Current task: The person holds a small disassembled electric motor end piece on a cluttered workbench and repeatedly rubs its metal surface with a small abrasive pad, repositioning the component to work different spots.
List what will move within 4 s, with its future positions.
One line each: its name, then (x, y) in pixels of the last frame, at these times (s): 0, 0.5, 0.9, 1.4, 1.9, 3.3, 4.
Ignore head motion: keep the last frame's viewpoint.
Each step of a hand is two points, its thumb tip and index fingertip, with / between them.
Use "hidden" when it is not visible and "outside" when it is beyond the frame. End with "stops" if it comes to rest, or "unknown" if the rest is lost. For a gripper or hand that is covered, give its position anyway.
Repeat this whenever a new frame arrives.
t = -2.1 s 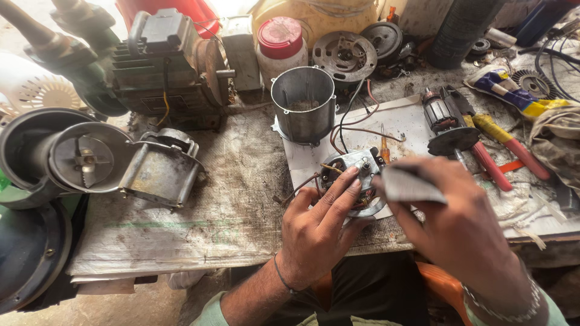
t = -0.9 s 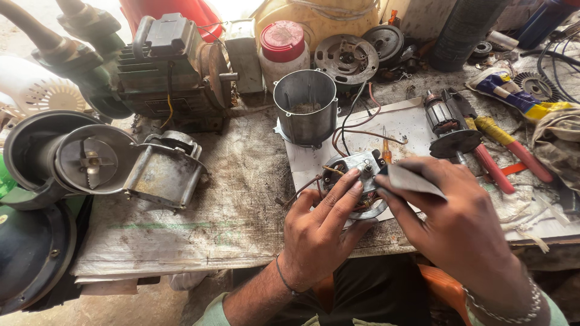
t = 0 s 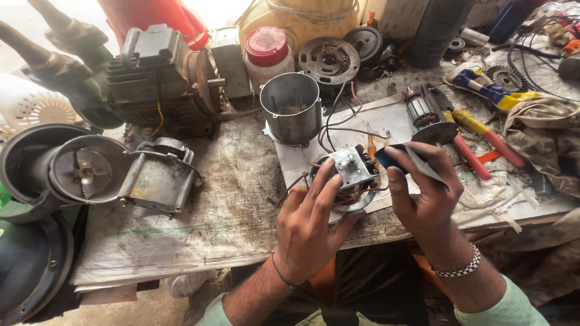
folded piece of sandpaper: (408, 160) (419, 167) (416, 168) (419, 181) (447, 164) (408, 213) (406, 205)
left hand: (356, 214)/(335, 175) (357, 225)/(316, 201) (332, 265)/(296, 234) (341, 247)/(282, 162) (359, 226)/(294, 153) (380, 222)/(339, 160) (380, 218)/(340, 159)
right hand: (388, 167)/(392, 150) (398, 172)/(404, 151) (392, 178)/(403, 153) (387, 190)/(406, 161) (398, 193)/(433, 147) (383, 207)/(375, 188) (388, 202)/(379, 179)

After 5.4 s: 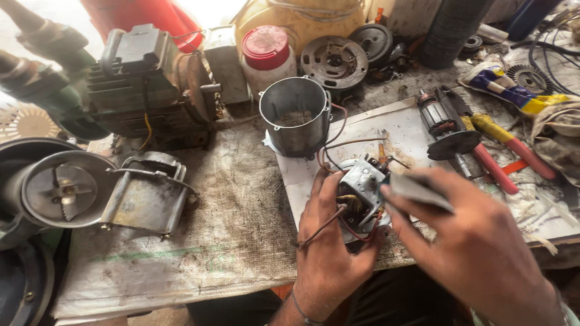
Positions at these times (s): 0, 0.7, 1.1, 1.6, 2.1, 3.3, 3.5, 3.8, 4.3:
folded piece of sandpaper: (417, 191) (415, 192) (414, 181) (417, 188) (426, 175) (419, 194) (422, 191) (424, 193) (425, 179)
right hand: (395, 220)/(389, 193) (392, 220)/(377, 190) (396, 209)/(386, 182) (396, 220)/(381, 189) (401, 200)/(391, 178) (398, 223)/(378, 195) (398, 218)/(384, 193) (397, 221)/(383, 198) (402, 206)/(385, 181)

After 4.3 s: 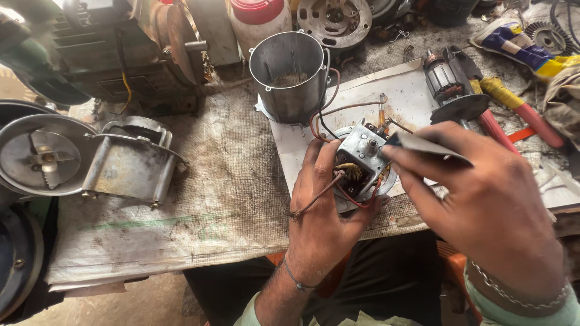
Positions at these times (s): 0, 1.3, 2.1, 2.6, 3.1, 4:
folded piece of sandpaper: (426, 148) (431, 161) (429, 156) (428, 155) (419, 158) (421, 145)
right hand: (401, 176)/(384, 150) (405, 185)/(389, 162) (404, 180)/(388, 156) (406, 182)/(389, 157) (397, 187)/(381, 162) (399, 169)/(395, 152)

